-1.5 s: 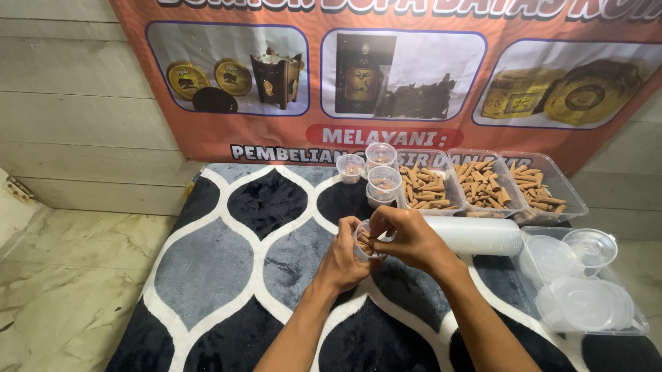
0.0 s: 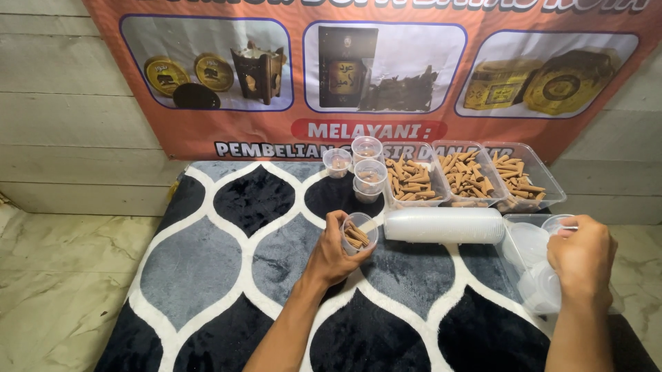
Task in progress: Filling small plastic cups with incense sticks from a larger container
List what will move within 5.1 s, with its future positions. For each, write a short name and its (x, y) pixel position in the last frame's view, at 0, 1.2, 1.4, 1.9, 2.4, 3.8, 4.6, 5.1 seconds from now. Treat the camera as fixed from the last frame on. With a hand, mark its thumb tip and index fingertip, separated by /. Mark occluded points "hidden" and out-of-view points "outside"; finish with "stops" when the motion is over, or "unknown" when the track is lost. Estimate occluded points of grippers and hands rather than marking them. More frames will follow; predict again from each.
round clear plastic lid: (560, 224) (372, 234) (362, 234) (361, 235) (360, 237) (360, 236) (357, 237) (348, 236)
left hand: (375, 251)/(350, 225) (377, 253)/(359, 225) (382, 254)/(356, 221) (377, 251)/(352, 220) (376, 255)/(350, 225) (354, 220)/(361, 217) (353, 217)/(356, 221) (359, 221)/(355, 220)
right hand: (572, 245)/(558, 226) (385, 220)/(394, 208) (377, 229)/(378, 224) (374, 235)/(375, 233) (376, 235)/(374, 236) (359, 225)/(354, 229) (360, 225)/(348, 229) (352, 232)/(344, 228)

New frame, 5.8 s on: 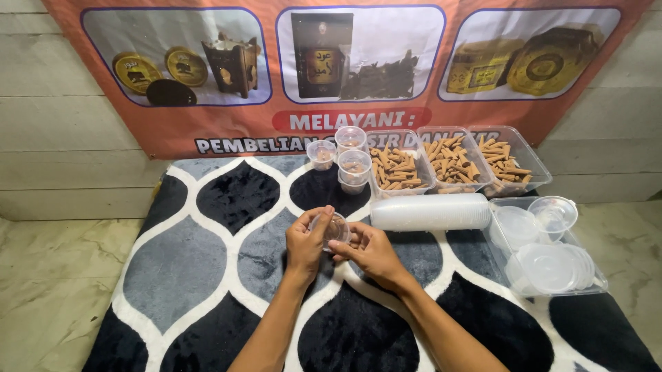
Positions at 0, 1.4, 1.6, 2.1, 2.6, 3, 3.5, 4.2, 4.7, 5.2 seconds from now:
small clear plastic cup: (332, 234) (334, 232) (331, 231) (334, 236) (335, 238) (338, 239) (344, 229) (321, 217) (286, 174) (314, 143)
round clear plastic lid: (332, 229) (334, 230) (331, 228) (334, 233) (334, 235) (338, 236) (344, 226) (321, 210) (286, 168) (314, 137)
left hand: (331, 208)/(329, 208) (325, 200)/(334, 207) (326, 202)/(337, 216) (340, 210)/(341, 216) (338, 210)/(341, 208) (335, 206)/(340, 213) (331, 205)/(343, 208) (333, 233)/(310, 208) (301, 182)/(272, 177) (324, 155)/(298, 136)
right hand: (330, 244)/(332, 229) (332, 240)/(340, 247) (330, 238)/(340, 247) (329, 249)/(347, 263) (326, 254)/(342, 263) (331, 247)/(342, 256) (347, 223)/(352, 256) (333, 239)/(338, 243) (336, 238)/(337, 248) (332, 241)/(336, 249)

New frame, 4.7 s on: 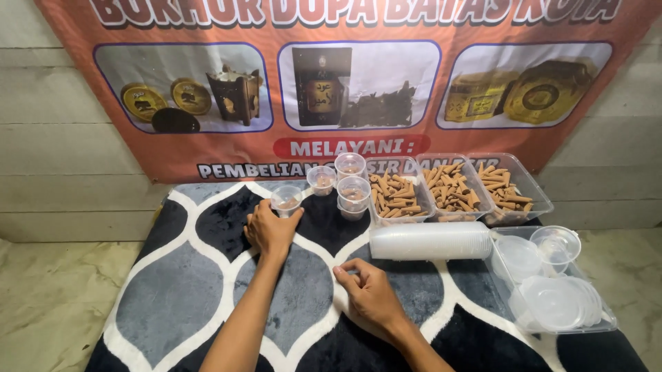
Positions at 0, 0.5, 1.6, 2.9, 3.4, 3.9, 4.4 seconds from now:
small clear plastic cup: (287, 203) (315, 173) stops
round clear plastic lid: (287, 196) (315, 167) stops
left hand: (302, 210)/(273, 204) (325, 183)/(299, 164) (349, 262)/(336, 263) (349, 272)/(337, 269) (350, 271)/(338, 270) (384, 270)/(379, 229) (376, 265)/(378, 235)
right hand: (336, 270)/(337, 281) (332, 274)/(336, 281) (355, 284)/(367, 290) (347, 293)/(358, 291) (391, 273)/(392, 231) (398, 267)/(395, 234) (397, 268)/(394, 236)

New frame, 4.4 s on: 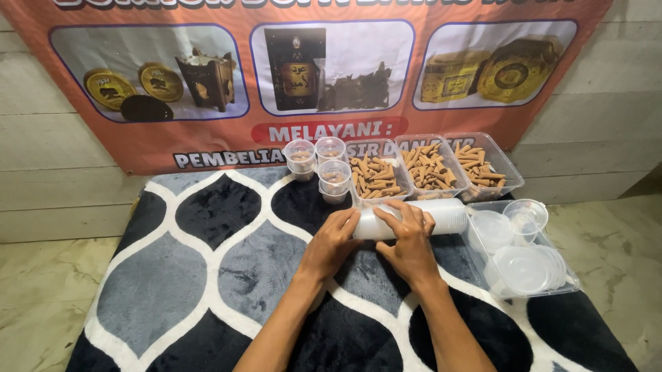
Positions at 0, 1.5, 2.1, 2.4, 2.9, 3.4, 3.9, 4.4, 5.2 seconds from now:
small clear plastic cup: (362, 224) (318, 238) (316, 233) (317, 233) (317, 232) (314, 232) (317, 233) stops
brown incense cone: hidden hidden hidden hidden hidden (323, 220) (316, 242) stops
left hand: (360, 243)/(360, 214) (345, 251)/(320, 227) (339, 247)/(317, 221) (337, 247)/(317, 221) (335, 247)/(317, 221) (337, 239)/(316, 212) (336, 246)/(318, 218) stops
right hand: (380, 244)/(376, 213) (408, 191)/(405, 176) (379, 195)/(384, 184) (376, 193)/(382, 183) (373, 192)/(380, 185) (330, 224)/(332, 220) (331, 232)/(331, 230) (378, 188)/(379, 189) (373, 176)/(379, 173)

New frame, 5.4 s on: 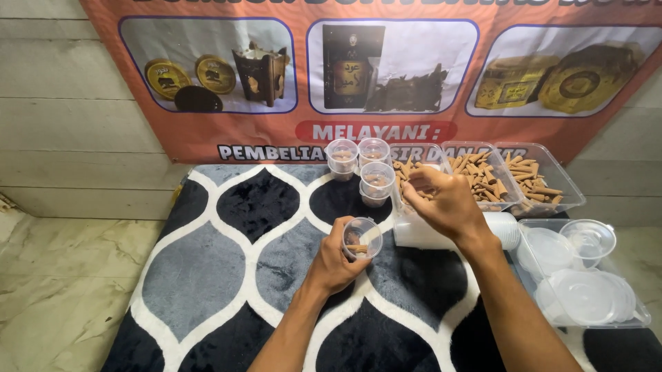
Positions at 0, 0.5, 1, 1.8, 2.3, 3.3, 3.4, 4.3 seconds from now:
brown incense cone: (404, 180) (356, 236) (359, 241) (359, 241) (359, 243) hidden hidden hidden
brown incense cone: hidden hidden hidden hidden (394, 202) (362, 235) stops
right hand: (403, 188)/(408, 182) (363, 255)/(364, 251) (416, 183)/(422, 175) (411, 193)/(429, 218) (390, 209)/(396, 211) (410, 192)/(410, 190) (428, 184)/(428, 177) (407, 198)/(411, 186)

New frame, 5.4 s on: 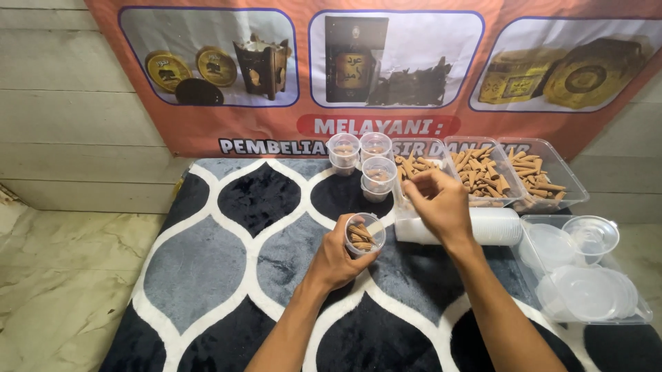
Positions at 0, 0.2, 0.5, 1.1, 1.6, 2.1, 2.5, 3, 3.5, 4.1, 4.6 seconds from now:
round clear plastic lid: (591, 235) (591, 235) (591, 235) (591, 235) (591, 235) (591, 235) (591, 235) (578, 227) (506, 185) (371, 232) (366, 244)
brown incense cone: hidden hidden hidden hidden (393, 198) (355, 230) hidden hidden hidden hidden hidden
left hand: (379, 255)/(363, 224) (379, 255)/(363, 223) (377, 254)/(363, 223) (378, 255)/(363, 225) (378, 255)/(363, 224) (375, 254)/(364, 223) (374, 256)/(360, 224) (374, 256)/(361, 225) (381, 263)/(359, 226) (360, 246)/(355, 213) (345, 234)/(370, 221)
right hand: (403, 184)/(410, 181) (411, 180)/(411, 176) (401, 186)/(402, 181) (398, 192)/(403, 188) (396, 191)/(404, 183) (353, 241)/(354, 230) (521, 205)/(525, 191) (576, 233)/(601, 209) (524, 190)/(531, 179) (385, 237)/(388, 229) (379, 240)/(386, 225)

